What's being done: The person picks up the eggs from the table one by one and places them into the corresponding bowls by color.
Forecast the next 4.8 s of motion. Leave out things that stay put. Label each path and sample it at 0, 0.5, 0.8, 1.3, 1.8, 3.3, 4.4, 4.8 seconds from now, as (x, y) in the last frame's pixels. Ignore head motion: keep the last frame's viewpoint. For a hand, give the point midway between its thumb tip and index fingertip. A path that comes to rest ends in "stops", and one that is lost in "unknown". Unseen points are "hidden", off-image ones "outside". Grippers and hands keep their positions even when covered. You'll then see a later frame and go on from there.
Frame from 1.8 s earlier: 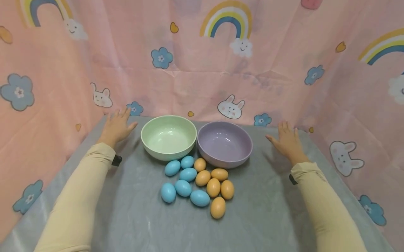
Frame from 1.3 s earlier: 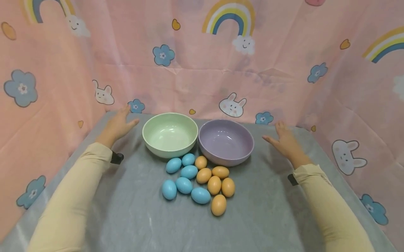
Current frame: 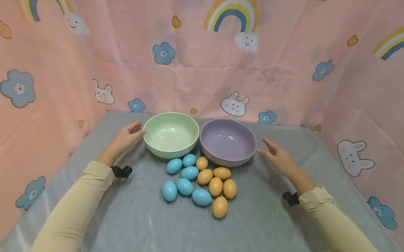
right hand: (265, 143) (265, 149) (264, 153) (256, 161) (249, 171) (238, 183) (235, 184) (234, 184)

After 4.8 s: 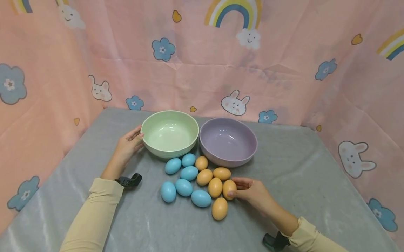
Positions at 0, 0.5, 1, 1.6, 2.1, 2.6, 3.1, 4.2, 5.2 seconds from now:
orange egg: (229, 190) (230, 184) (228, 170) (225, 158) (224, 149) (222, 144) (219, 140) (215, 143) (214, 146)
right hand: (234, 185) (235, 178) (235, 165) (232, 154) (231, 144) (228, 140) (224, 136) (221, 139) (219, 142)

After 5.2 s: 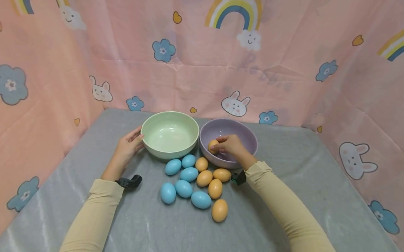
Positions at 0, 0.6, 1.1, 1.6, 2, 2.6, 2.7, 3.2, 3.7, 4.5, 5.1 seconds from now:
right hand: (219, 143) (220, 142) (229, 143) (236, 152) (235, 165) (232, 182) (231, 186) (230, 199) (226, 204) (222, 205) (226, 199)

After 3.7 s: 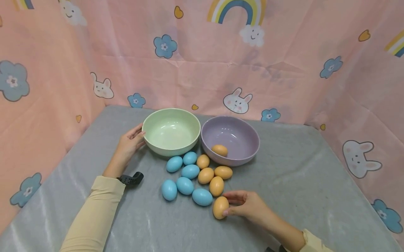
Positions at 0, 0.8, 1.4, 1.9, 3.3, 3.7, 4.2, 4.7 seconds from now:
orange egg: (221, 208) (220, 207) (222, 202) (227, 179) (230, 132) (227, 131) (225, 130) (223, 133)
right hand: (227, 202) (224, 202) (227, 197) (232, 174) (236, 129) (234, 127) (232, 127) (231, 130)

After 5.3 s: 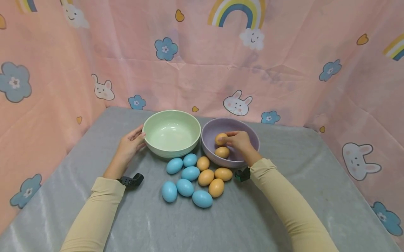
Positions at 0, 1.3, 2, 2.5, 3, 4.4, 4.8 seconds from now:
right hand: (228, 136) (228, 139) (234, 140) (235, 155) (235, 167) (226, 185) (225, 185)

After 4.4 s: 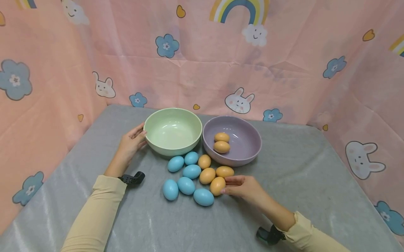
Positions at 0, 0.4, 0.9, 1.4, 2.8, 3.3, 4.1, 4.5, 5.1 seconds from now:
orange egg: (218, 186) (217, 187) (218, 188) (217, 188) (223, 176) (224, 166) (233, 150) (235, 144) (236, 136)
right hand: (228, 184) (226, 184) (223, 184) (223, 184) (229, 171) (231, 160) (240, 145) (242, 139) (244, 132)

